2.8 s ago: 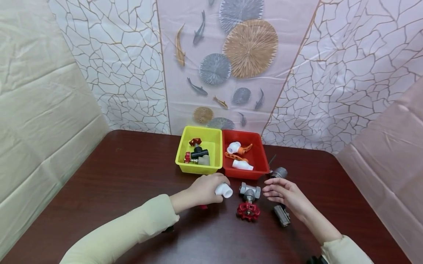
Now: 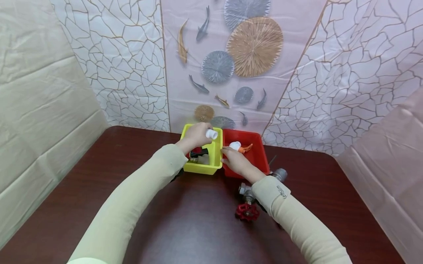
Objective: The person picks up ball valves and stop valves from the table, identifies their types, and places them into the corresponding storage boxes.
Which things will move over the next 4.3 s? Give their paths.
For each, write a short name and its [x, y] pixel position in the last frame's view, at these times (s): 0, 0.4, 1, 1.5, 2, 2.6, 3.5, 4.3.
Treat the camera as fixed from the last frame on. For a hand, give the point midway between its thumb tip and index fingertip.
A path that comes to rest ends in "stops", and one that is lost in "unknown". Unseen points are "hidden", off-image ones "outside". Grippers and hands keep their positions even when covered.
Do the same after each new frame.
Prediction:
white plastic stop valve with red handwheel: [209, 134] [210, 137] [216, 136] [213, 141] [213, 141] [215, 143] [210, 143] [206, 146]
left hand: [216, 136] [216, 139] [219, 138] [216, 144] [215, 142] [219, 142] [219, 144] [219, 148]

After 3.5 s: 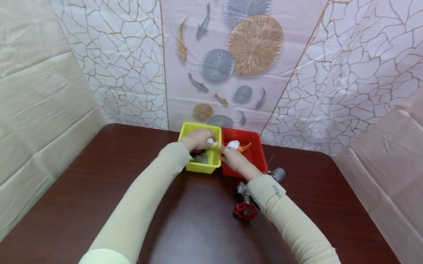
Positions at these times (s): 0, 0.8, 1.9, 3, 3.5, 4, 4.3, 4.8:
left hand: [218, 143] [218, 147] [203, 157] [181, 158] [175, 159] stops
right hand: [222, 154] [223, 153] [233, 169] [250, 199] [247, 198] stops

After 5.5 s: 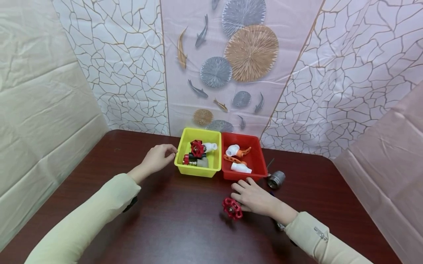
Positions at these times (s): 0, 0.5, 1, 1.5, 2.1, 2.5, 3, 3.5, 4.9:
steel stop valve with red handwheel: [238, 204] [235, 202] [236, 202] [232, 197] [224, 185] [216, 169] [209, 150] [207, 142] [205, 150]
right hand: [238, 201] [235, 199] [237, 199] [233, 197] [223, 186] [214, 172] [211, 154] [209, 143] [207, 150]

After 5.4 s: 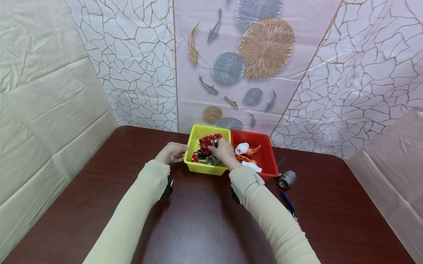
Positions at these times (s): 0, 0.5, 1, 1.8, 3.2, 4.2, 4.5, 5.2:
left hand: [193, 147] [194, 147] [194, 147] [193, 147] [193, 149] [226, 157] [245, 174] [270, 209]
right hand: [216, 148] [218, 147] [219, 146] [221, 143] [232, 147] [253, 151] [261, 154] [293, 163]

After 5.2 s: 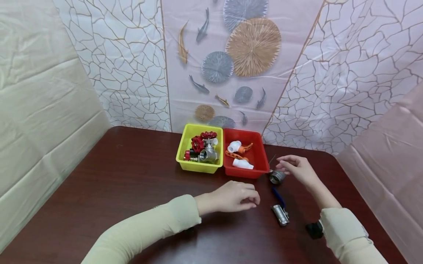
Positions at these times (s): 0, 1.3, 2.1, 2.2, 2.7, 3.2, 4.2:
steel ball valve with blue lever: [281, 212] [281, 212] [281, 217] [280, 217] [276, 213] [268, 203] [253, 191]
left hand: [260, 204] [290, 223] [288, 221] [288, 221] [286, 216] [275, 206] [262, 193]
right hand: [282, 160] [316, 164] [319, 170] [319, 169] [317, 168] [313, 167] [280, 162]

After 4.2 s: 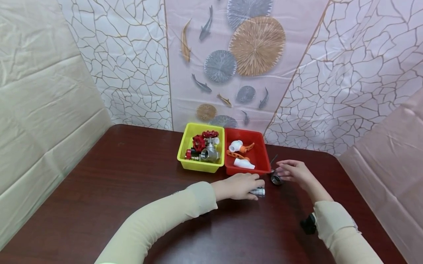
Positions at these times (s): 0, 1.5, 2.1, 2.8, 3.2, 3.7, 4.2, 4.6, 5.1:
steel ball valve with blue lever: [256, 191] [253, 178] [249, 161] [245, 150] [243, 150] [241, 150] [239, 150] stops
left hand: [263, 193] [260, 182] [255, 164] [252, 160] [248, 161] [248, 164] unknown
right hand: [282, 163] [269, 159] stops

